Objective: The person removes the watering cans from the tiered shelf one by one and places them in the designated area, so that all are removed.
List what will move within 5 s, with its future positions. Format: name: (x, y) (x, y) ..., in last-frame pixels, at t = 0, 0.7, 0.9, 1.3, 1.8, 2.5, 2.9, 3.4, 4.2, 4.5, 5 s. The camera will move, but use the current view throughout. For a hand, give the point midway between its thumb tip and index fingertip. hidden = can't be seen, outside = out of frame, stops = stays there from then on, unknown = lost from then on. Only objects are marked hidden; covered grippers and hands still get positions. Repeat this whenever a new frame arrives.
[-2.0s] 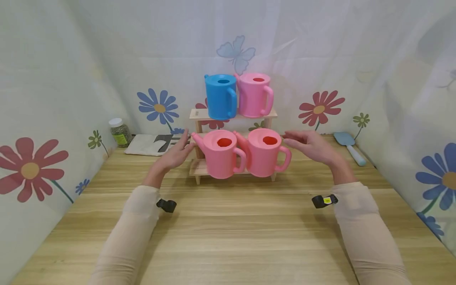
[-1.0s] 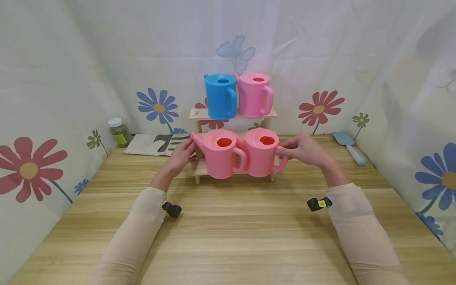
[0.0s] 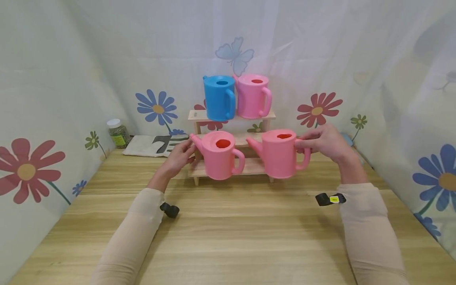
coral pink watering can: (279, 154) (310, 147) (305, 147) (291, 146) (285, 143) (283, 140) stops
right hand: (289, 142) (318, 139) (310, 141) (295, 141) (287, 142) (285, 141) (283, 140) (286, 134) (249, 144) (243, 147) (229, 155)

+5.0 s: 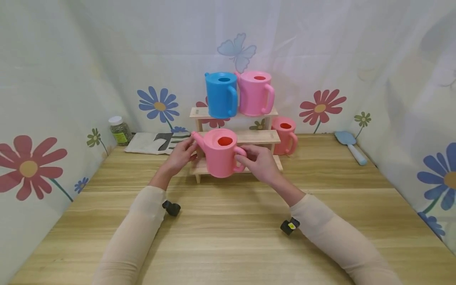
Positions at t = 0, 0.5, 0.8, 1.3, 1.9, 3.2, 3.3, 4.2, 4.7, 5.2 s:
coral pink watering can: (220, 153) (221, 154) (222, 155) (222, 153) (275, 118) (313, 125) (312, 128) (306, 134) stops
right hand: (231, 152) (231, 150) (233, 150) (236, 146) (291, 114) (318, 124) (315, 127) (308, 135) (306, 121) (289, 113)

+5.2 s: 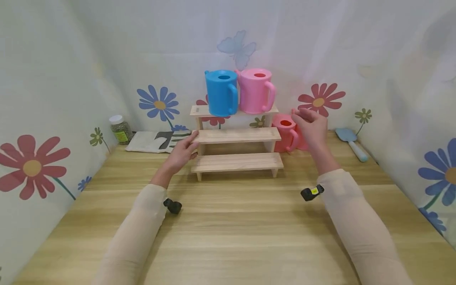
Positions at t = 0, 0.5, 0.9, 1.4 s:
right hand: (290, 111) (265, 84) (260, 84) (261, 85)

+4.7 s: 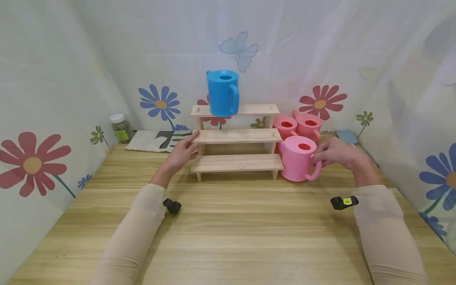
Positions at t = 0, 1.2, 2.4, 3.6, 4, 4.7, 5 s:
blue watering can: (223, 93) (223, 93) (223, 93) (226, 95) (228, 93) (272, 99) (292, 108)
right hand: (305, 161) (301, 144) (237, 96) (233, 88) (237, 89) (283, 96) (305, 106)

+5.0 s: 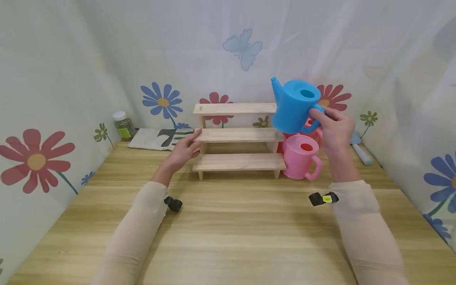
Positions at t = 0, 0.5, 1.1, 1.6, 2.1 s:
blue watering can: (295, 107) (336, 114) (344, 129) (339, 144) (331, 153)
right hand: (308, 105) (347, 112) (354, 133) (345, 149) (339, 160)

